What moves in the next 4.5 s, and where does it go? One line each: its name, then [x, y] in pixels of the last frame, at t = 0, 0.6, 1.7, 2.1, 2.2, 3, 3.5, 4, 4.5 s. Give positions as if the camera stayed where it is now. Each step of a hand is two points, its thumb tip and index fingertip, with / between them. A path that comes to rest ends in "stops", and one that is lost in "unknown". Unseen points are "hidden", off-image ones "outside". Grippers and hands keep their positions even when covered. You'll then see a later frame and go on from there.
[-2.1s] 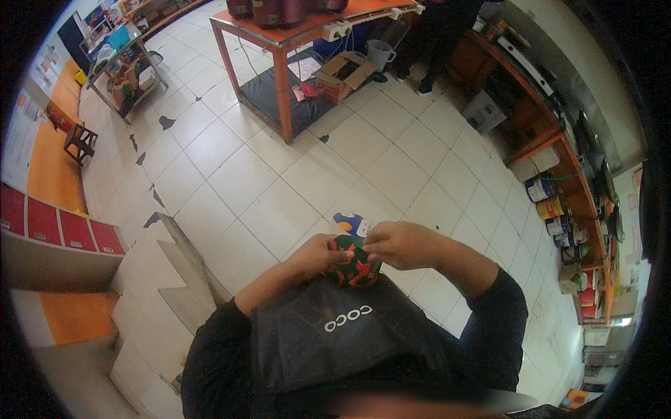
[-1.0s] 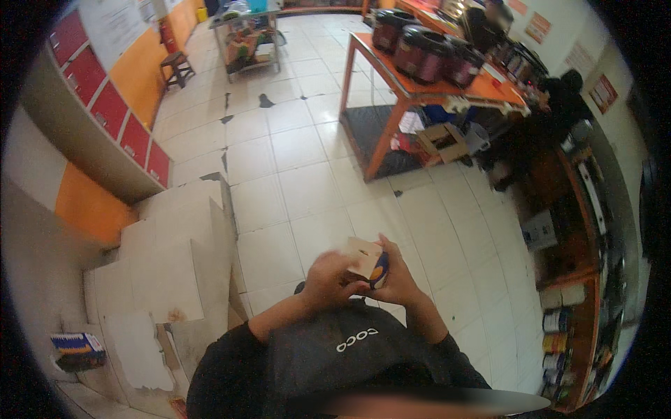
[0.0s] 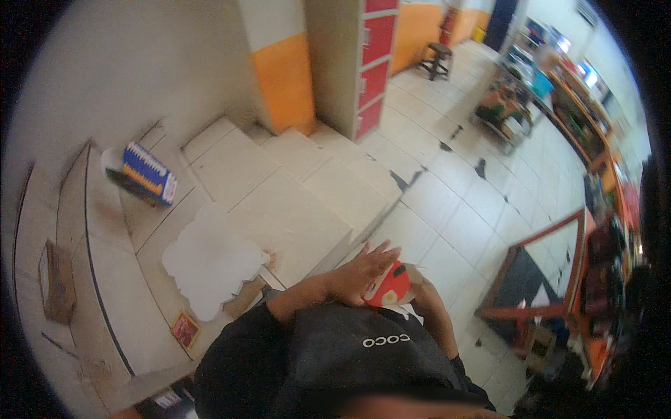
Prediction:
colorful paper food box: [392, 285] [237, 163] stops
colorful paper food box: [213, 262] [213, 262] [215, 260] [217, 261] [217, 260] [285, 289] [236, 360] [207, 355] [179, 323]
left hand: [376, 304]/[396, 252] [268, 269]/[235, 257] [256, 284]/[233, 265] [251, 282]/[233, 266] [244, 277]/[230, 266] [266, 313]/[245, 299] [237, 353]/[219, 340] [221, 318]/[202, 319] [179, 292]/[162, 296]
right hand: [403, 285]/[403, 269] [317, 202]/[307, 200] [348, 231]/[341, 235] [347, 235]/[340, 238] [347, 236]/[340, 239] [298, 231]/[295, 202] [270, 342]/[222, 314] [239, 339]/[234, 319] [214, 296]/[220, 269]

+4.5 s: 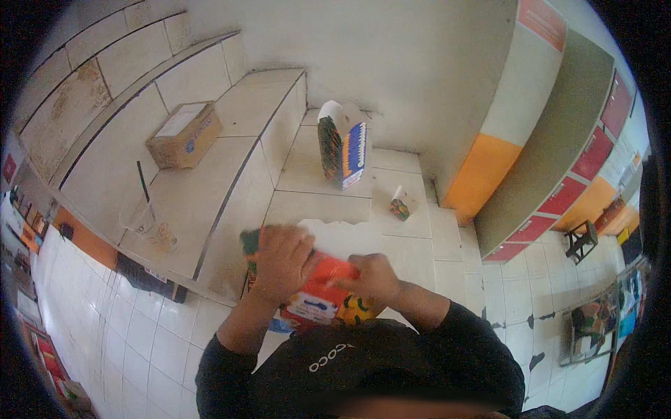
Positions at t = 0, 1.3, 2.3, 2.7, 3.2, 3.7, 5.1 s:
colorful paper food box: [318, 283] [325, 260] [327, 258] [336, 257] [336, 260] [335, 258] [309, 270]
left hand: [318, 257]/[298, 244] [314, 277]/[304, 269] [311, 285]/[314, 280] [299, 288]/[290, 271] [317, 294]/[323, 282] [315, 280]/[309, 273] [256, 249]/[261, 251]
right hand: [332, 284]/[354, 271] [346, 265]/[352, 259] [359, 253]/[383, 210] [366, 249]/[379, 247] [379, 261]/[386, 247] [366, 272]/[366, 262] [365, 247]/[360, 240]

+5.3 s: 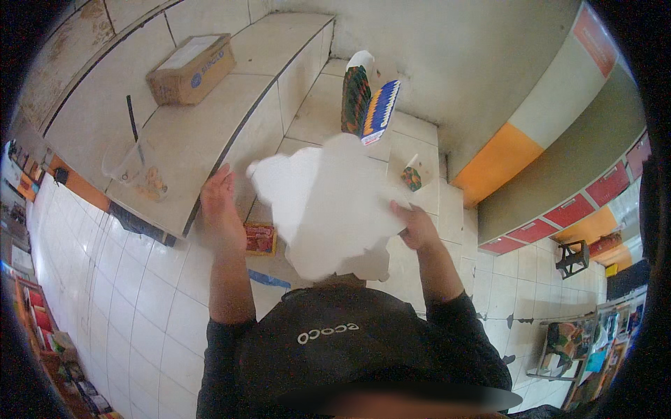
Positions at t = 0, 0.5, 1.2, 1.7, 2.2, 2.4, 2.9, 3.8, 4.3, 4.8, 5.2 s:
colorful paper food box: [330, 207] [338, 230] [341, 224] [339, 219] [338, 230] [342, 227] [356, 223] [322, 237] [319, 234] [308, 229] [325, 233]
left hand: [262, 195]/[258, 177] [316, 259]/[323, 248] [336, 237]/[315, 219] [335, 239]/[314, 207] [333, 255]/[320, 223] [328, 275]/[326, 250] [313, 264]/[274, 216] [269, 244]/[270, 217] [323, 267]/[323, 243] [322, 262]/[325, 247] [322, 256]/[325, 228]
right hand: [386, 230]/[382, 206] [373, 266]/[375, 249] [366, 245]/[374, 224] [361, 242]/[368, 231] [360, 230]/[352, 237] [366, 216]/[364, 220] [395, 178]/[394, 186] [338, 248]/[330, 238] [356, 257]/[361, 251] [348, 253]/[355, 252] [338, 261]/[336, 205]

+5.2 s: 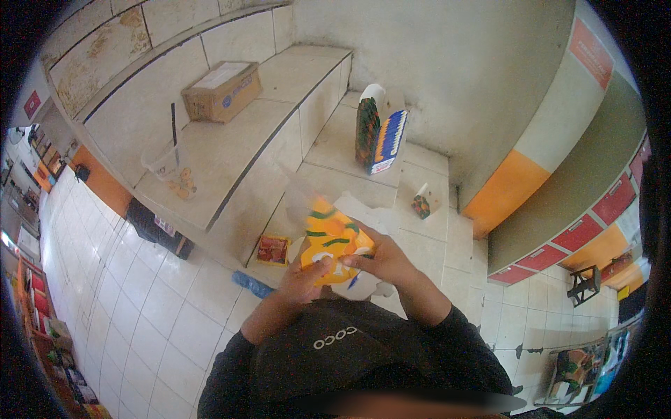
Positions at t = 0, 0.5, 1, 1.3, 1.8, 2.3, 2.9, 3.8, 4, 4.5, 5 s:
colorful paper food box: [333, 241] [340, 269] [342, 271] [339, 262] [343, 275] [344, 276] [339, 272] [347, 268] [347, 268] [338, 268] [329, 264]
left hand: [329, 261]/[335, 238] [333, 277]/[334, 257] [330, 276]/[337, 264] [332, 271]/[334, 245] [338, 271]/[340, 259] [340, 273]/[345, 263] [337, 274]/[345, 251] [339, 289]/[349, 257] [334, 291]/[348, 259] [330, 285]/[339, 266] [310, 251]/[338, 246]
right hand: [344, 267]/[346, 218] [343, 261]/[342, 224] [354, 255]/[346, 238] [353, 250]/[346, 236] [367, 258]/[355, 248] [384, 280]/[354, 265] [363, 258]/[358, 240] [357, 261]/[373, 215] [350, 263]/[360, 219] [353, 257]/[352, 231] [363, 289]/[358, 285]

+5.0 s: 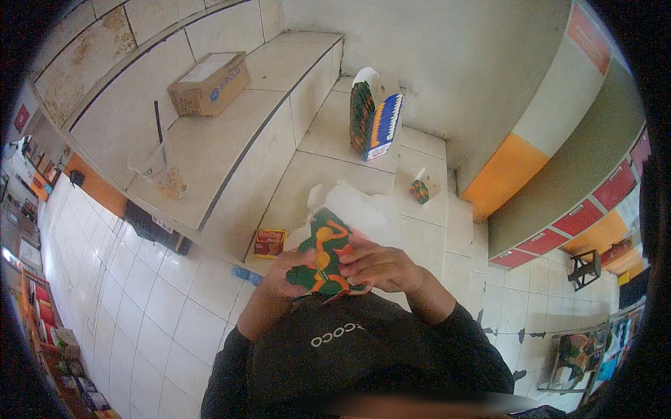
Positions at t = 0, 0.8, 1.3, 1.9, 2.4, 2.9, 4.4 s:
colorful paper food box: [327, 258] [321, 237] [320, 234] [326, 239] [330, 242] [346, 288] [361, 288]
left hand: [307, 244]/[336, 238] [334, 282]/[337, 267] [328, 272]/[326, 249] [326, 279]/[330, 251] [328, 273]/[330, 253] [339, 300]/[343, 279] [355, 296]/[363, 288]
right hand: [362, 282]/[358, 279] [360, 260]/[365, 232] [364, 255]/[373, 252] [364, 264]/[365, 226] [348, 257]/[354, 217] [343, 280]/[336, 236] [379, 295]/[373, 289]

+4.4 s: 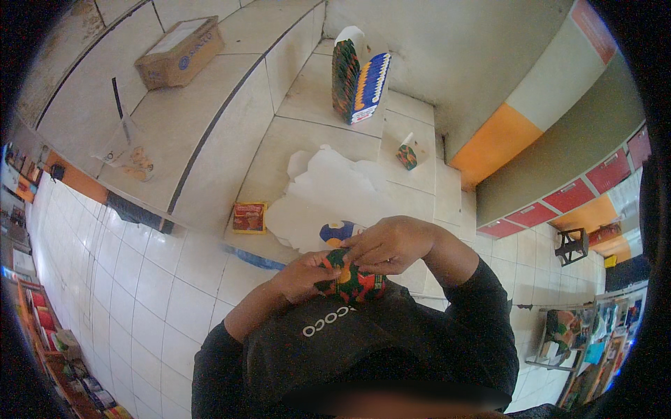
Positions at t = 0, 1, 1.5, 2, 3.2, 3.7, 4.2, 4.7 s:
colorful paper food box: [348, 265] [347, 266] [347, 260] [336, 201] [316, 70] stops
colorful paper food box: [328, 197] [328, 197] [328, 197] [328, 197] [326, 204] [315, 213] [311, 239] [310, 227]
left hand: [341, 273]/[350, 263] [338, 270]/[344, 257] [339, 288]/[347, 256] [301, 239]/[287, 214] [286, 197]/[290, 189] [313, 246]/[312, 211] [291, 278]/[315, 214] [303, 231]/[308, 206]
right hand: [367, 272]/[361, 266] [363, 273]/[347, 258] [367, 282]/[337, 231] [352, 228]/[340, 161] [370, 207]/[375, 181] [311, 222]/[347, 152] [324, 230]/[326, 166] [345, 196]/[338, 179]

